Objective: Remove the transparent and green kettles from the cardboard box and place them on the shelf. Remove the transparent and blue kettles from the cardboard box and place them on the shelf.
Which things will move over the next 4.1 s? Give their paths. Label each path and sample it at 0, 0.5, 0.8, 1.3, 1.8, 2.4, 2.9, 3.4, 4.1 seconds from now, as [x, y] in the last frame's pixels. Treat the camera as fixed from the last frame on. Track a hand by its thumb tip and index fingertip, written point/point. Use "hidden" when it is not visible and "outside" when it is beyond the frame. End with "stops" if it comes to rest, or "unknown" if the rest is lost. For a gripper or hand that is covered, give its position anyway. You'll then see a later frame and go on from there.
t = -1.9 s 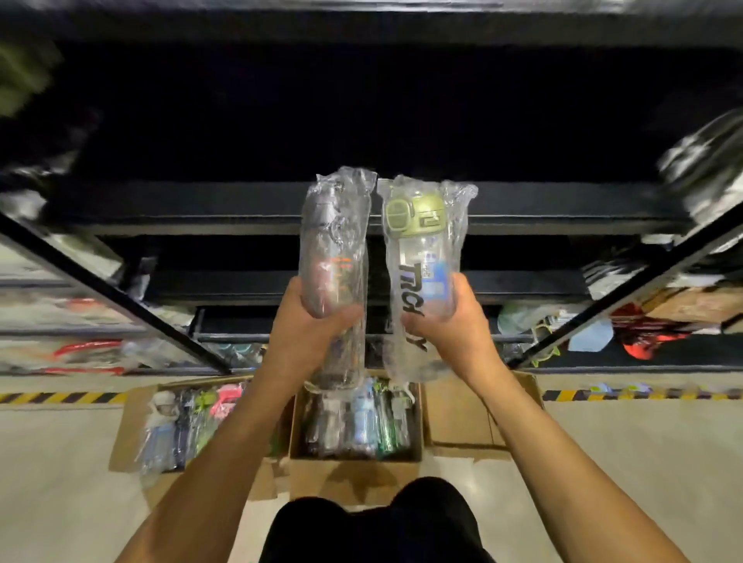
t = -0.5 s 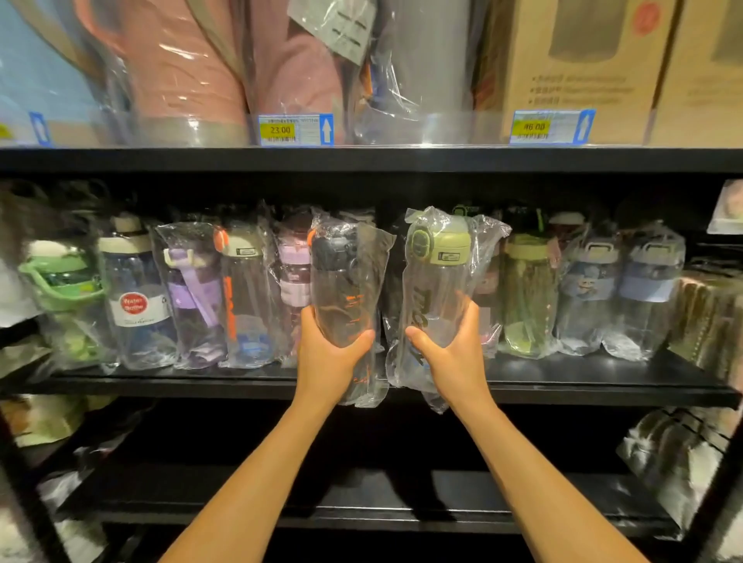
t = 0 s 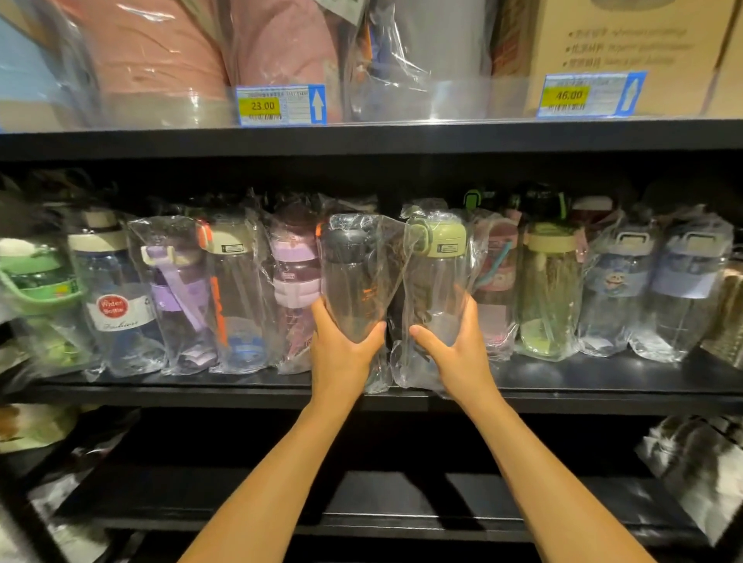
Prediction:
clear bottle with pale green lid in plastic wrap: [435, 298] [435, 298] [433, 299] [424, 296] stops
left hand: [386, 322]/[334, 292] [377, 334]/[321, 296] [373, 367]/[325, 325] [367, 363]/[327, 337] [367, 357]/[329, 337] [368, 362]/[331, 346] [368, 507]/[348, 479] outside outside
right hand: [411, 324]/[454, 281] [412, 329]/[453, 287] [412, 343]/[464, 293] [410, 344]/[445, 312] [410, 340]/[450, 315] [419, 339]/[460, 314] [441, 478]/[464, 440] outside outside

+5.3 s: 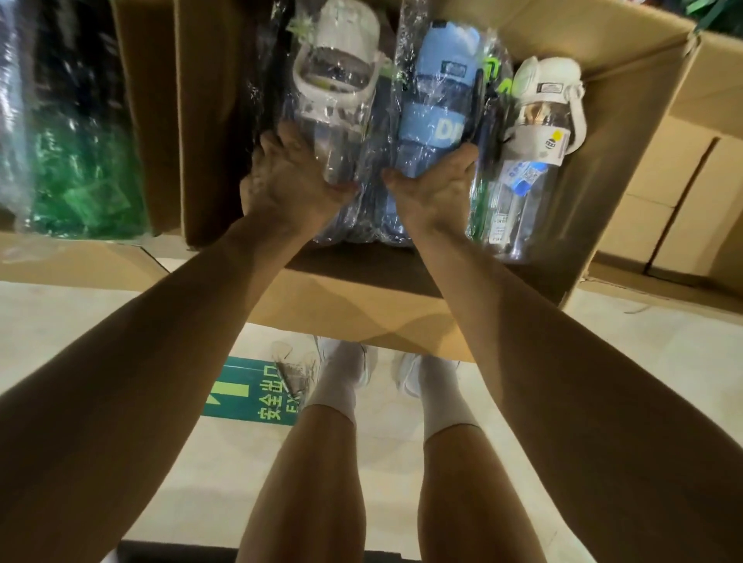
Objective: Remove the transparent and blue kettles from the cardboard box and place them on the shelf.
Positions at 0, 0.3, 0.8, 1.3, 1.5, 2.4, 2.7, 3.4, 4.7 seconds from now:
clear bottle with beige lid and loop handle in plastic wrap: [330, 116] [332, 122] [306, 6] hidden hidden hidden hidden hidden hidden
blue bottle in plastic wrap: [431, 130] [429, 131] [534, 93] hidden hidden hidden hidden hidden hidden
left hand: [358, 186]/[294, 137] [371, 178]/[328, 178] [391, 193]/[322, 50] unknown
right hand: [379, 169]/[446, 156] [380, 166]/[438, 162] [447, 223]/[495, 136] unknown

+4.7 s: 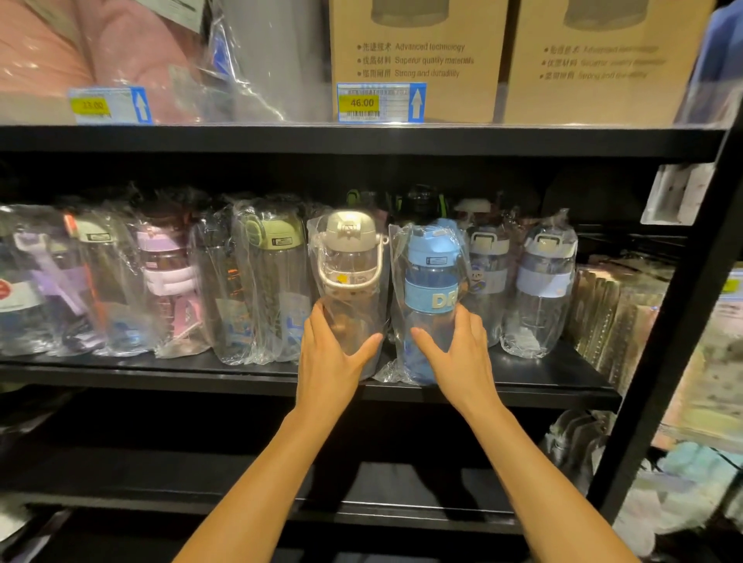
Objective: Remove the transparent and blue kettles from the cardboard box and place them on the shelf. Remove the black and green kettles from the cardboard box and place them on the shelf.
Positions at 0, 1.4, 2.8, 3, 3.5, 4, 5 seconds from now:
left hand: [380, 333]/[324, 301] [358, 338]/[320, 300] outside outside outside outside outside
right hand: [415, 330]/[442, 306] [399, 333]/[446, 307] outside outside outside outside outside

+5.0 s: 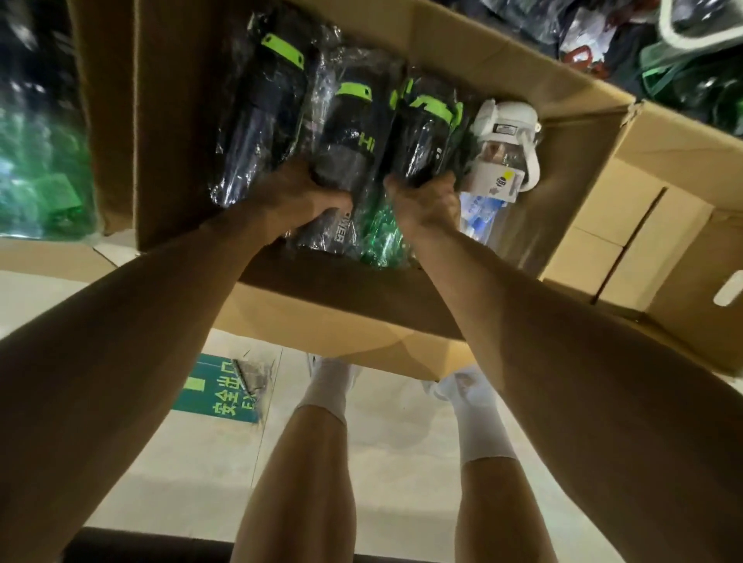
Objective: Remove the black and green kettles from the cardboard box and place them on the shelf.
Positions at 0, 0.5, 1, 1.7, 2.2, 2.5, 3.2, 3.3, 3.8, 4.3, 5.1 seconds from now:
smoky black bottle with lime latch and lettering in plastic wrap: [345, 157] [309, 176] [264, 196] hidden hidden hidden hidden hidden hidden hidden hidden
green gradient bottle with lime latch in plastic wrap: [409, 172] [394, 188] [416, 212] hidden hidden hidden hidden hidden hidden hidden hidden
left hand: [352, 208]/[343, 202] [346, 229]/[331, 204] [320, 256]/[306, 220] unknown
right hand: [394, 173]/[436, 180] [356, 191]/[397, 203] [380, 208]/[428, 207] unknown

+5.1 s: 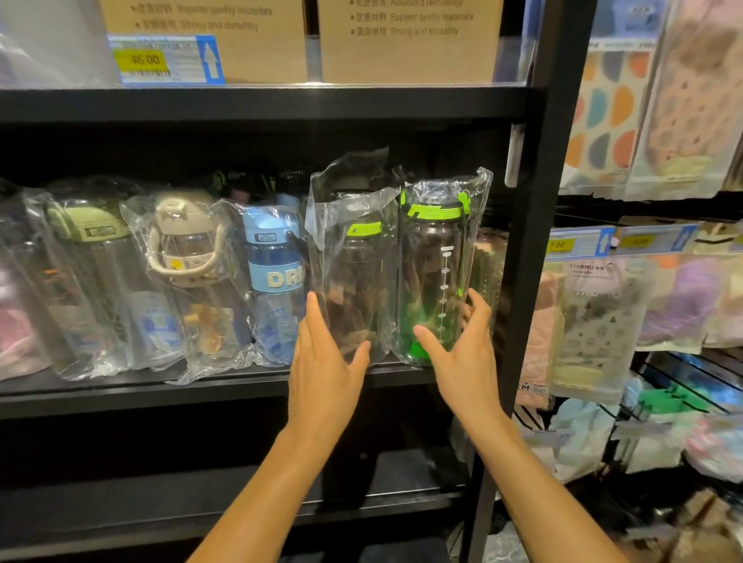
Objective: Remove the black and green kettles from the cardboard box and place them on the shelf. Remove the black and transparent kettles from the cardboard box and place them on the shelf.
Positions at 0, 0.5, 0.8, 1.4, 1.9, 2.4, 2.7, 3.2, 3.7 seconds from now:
smoky black bottle with lime latch and lettering in plastic wrap: [358, 282] [357, 280] [356, 281] [315, 333] stops
left hand: [369, 341]/[308, 290] [367, 335]/[328, 298] [365, 336]/[330, 300] [361, 335]/[321, 293] [306, 426]/[287, 402] outside/[165, 550] outside outside outside
right hand: [417, 326]/[472, 285] [412, 328]/[457, 279] [409, 327]/[455, 278] [406, 324]/[466, 278] [380, 412]/[402, 379] [263, 542]/[283, 500] outside outside outside

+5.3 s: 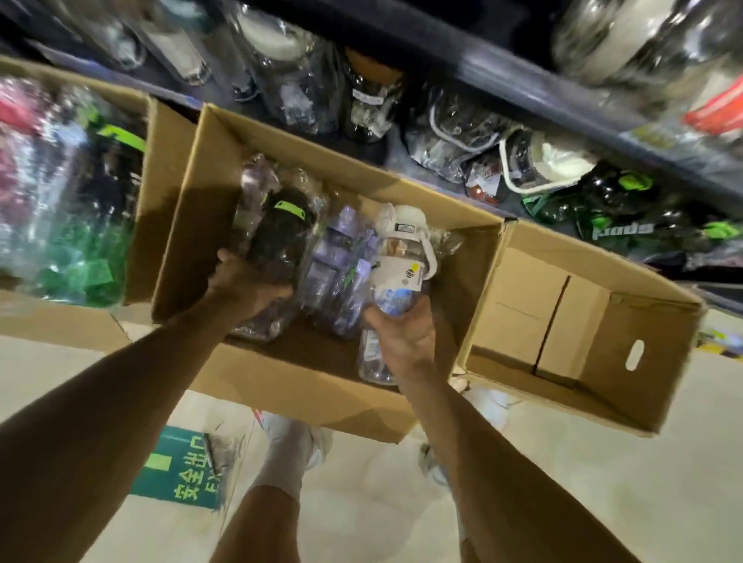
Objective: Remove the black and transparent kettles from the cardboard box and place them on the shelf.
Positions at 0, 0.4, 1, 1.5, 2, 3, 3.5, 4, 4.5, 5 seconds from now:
clear bottle with white lid and strap: [394, 293] [413, 317] hidden hidden hidden hidden hidden hidden hidden hidden
left hand: [294, 289]/[240, 267] [303, 404]/[255, 325] unknown
right hand: [363, 304]/[400, 294] [369, 364]/[424, 318] unknown

